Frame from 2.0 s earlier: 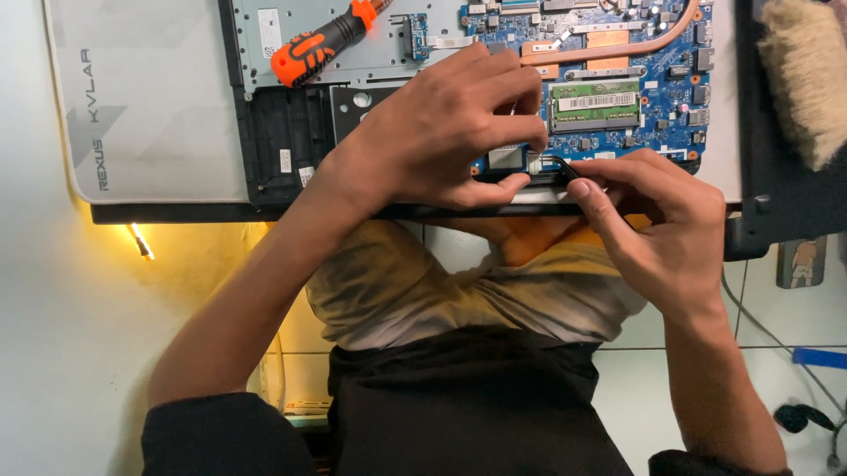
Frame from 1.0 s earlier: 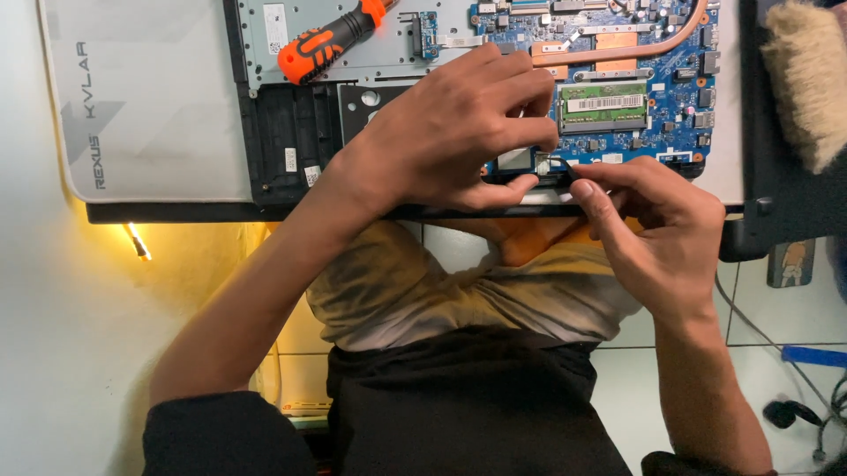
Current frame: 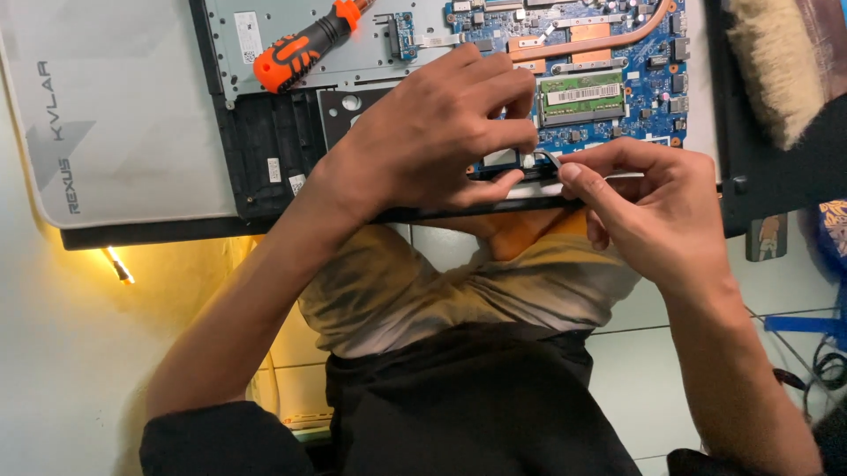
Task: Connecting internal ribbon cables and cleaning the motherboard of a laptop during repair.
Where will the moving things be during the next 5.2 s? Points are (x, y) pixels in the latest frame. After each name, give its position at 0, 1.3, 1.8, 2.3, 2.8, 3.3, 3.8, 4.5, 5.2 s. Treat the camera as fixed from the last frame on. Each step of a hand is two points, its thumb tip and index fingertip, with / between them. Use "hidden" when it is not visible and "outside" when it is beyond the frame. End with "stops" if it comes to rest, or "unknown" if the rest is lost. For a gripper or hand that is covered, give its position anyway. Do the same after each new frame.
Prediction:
black curved tweezers: (556, 163) (564, 174) (587, 193) (562, 170) (561, 167) (564, 164) (563, 164) (563, 163) (600, 160)
left hand: (521, 173)/(509, 141) (521, 170)/(510, 137) (521, 170)/(508, 141) (521, 166)/(516, 147) (524, 162)/(509, 142) (525, 170)/(508, 137) (524, 169)/(507, 141) (524, 167)/(507, 143) (509, 154)/(506, 151)
right hand: (562, 174)/(563, 176) (564, 183)/(568, 166) (560, 190)/(564, 168) (567, 181)/(560, 176) (569, 173)/(565, 170) (570, 173)/(570, 167) (571, 175)/(569, 167) (571, 175)/(565, 164) (611, 175)/(606, 160)

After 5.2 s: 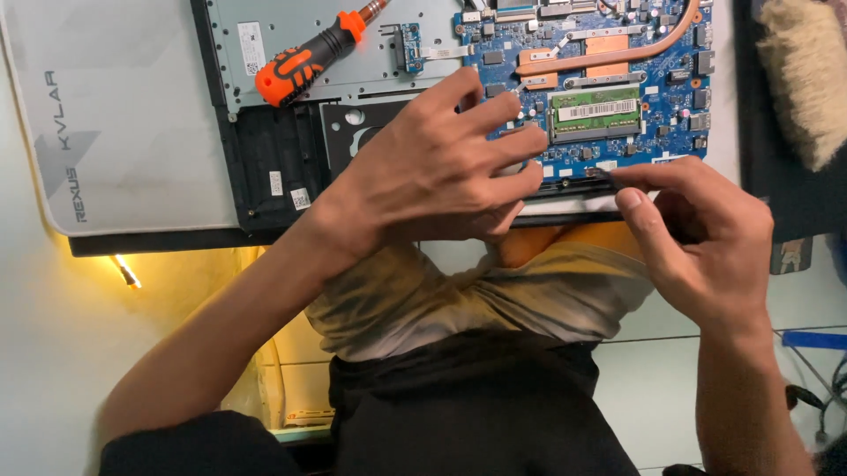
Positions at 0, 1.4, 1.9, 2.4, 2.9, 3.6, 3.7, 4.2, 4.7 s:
orange and black screwdriver: (308, 61) (301, 53) (99, 27) (89, 48) stops
black curved tweezers: (611, 181) (686, 191) (391, 116) (240, 66) (117, 24) stops
blue-handled paintbrush: (810, 82) (810, 82) (810, 82) (810, 82) outside outside outside (371, 62) outside
left hand: (515, 173)/(511, 170) (324, 56)/(316, 13) (96, 15)/outside (116, 34)/outside (128, 62)/(94, 39) (561, 215)/(533, 66) (540, 215)/(498, 62) (331, 177)/(281, 96) outside
right hand: (622, 196)/(618, 180) (692, 209)/(683, 173) (402, 153)/(383, 97) outside (829, 47)/outside outside outside (391, 163)/(336, 54) (396, 124)/outside

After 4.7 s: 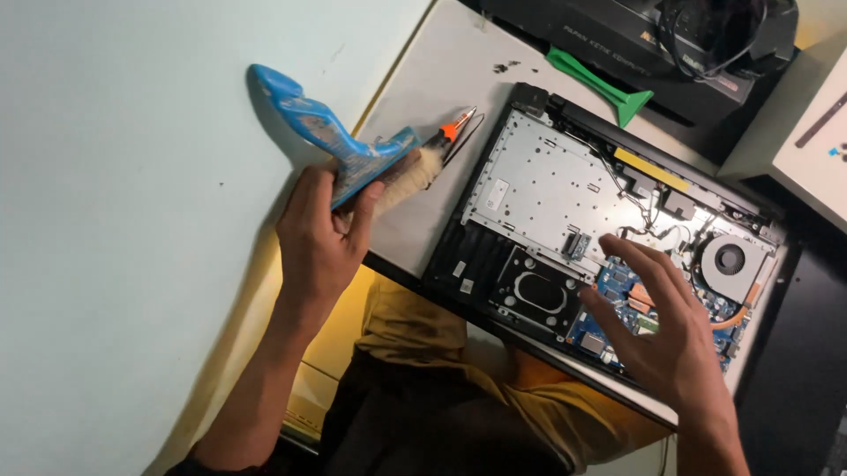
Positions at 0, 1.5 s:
blue-handled paintbrush: (355, 159) (477, 121)
left hand: (374, 186)/(344, 188) (514, 226)/(474, 182)
right hand: (588, 305)/(605, 242) (809, 466)/outside

